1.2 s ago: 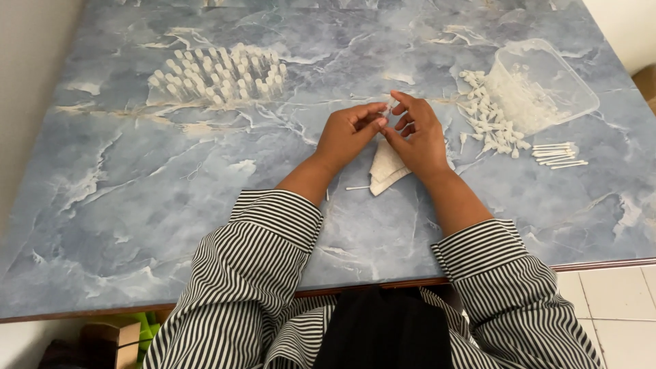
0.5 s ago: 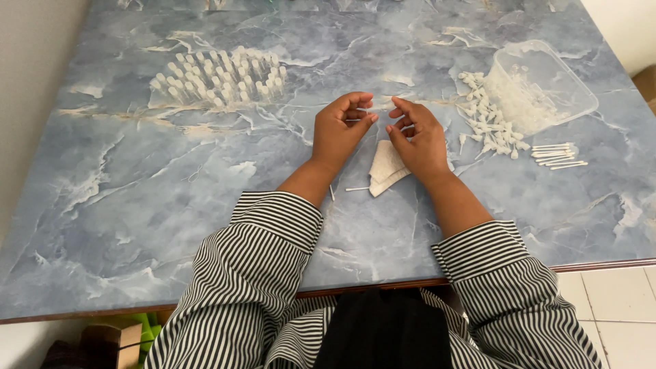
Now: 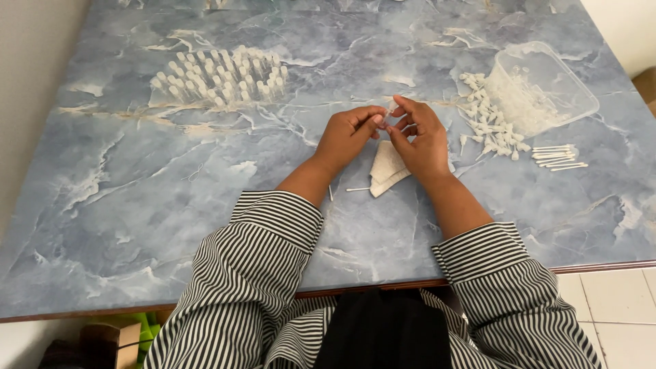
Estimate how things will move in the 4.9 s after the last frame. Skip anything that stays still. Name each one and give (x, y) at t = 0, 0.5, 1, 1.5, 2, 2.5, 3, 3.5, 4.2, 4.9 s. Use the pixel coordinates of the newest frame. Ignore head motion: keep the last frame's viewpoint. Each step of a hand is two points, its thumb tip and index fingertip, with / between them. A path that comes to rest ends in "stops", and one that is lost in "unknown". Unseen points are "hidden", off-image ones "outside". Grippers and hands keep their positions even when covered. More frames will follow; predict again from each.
small clear vial with white cap: (388, 113) (391, 113) (389, 113) (383, 113) (384, 116) (388, 116) (390, 118) (317, 94) (258, 119) (258, 116)
left hand: (380, 117)/(387, 111) (387, 123)/(388, 112) (383, 122)/(389, 107) (378, 120)/(378, 105) (381, 123)/(379, 108) (383, 124)/(381, 107) (382, 124)/(385, 112) (314, 102)/(311, 88) (257, 134)/(256, 117) (255, 135)/(256, 125)
right hand: (389, 127)/(396, 98) (387, 126)/(398, 97) (388, 126)/(396, 99) (392, 123)/(390, 112) (394, 120)/(388, 116) (395, 120)/(399, 103) (390, 123)/(395, 108) (324, 97)/(331, 89) (271, 126)/(267, 119) (273, 127)/(270, 122)

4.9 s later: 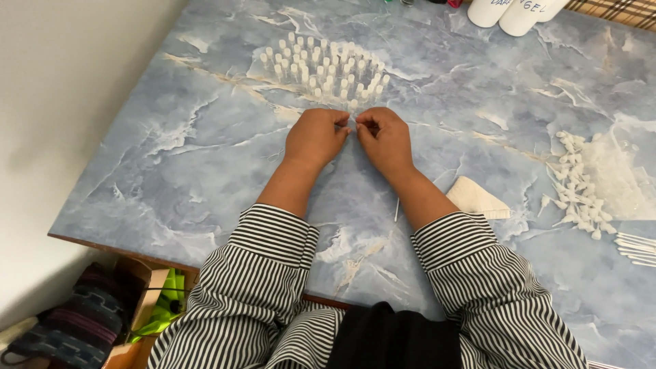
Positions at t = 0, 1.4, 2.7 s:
left hand: (345, 129)/(348, 118) (347, 137)/(351, 126) (456, 164)/(463, 151)
right hand: (360, 125)/(360, 119) (359, 128)/(356, 118) (457, 162)/(458, 155)

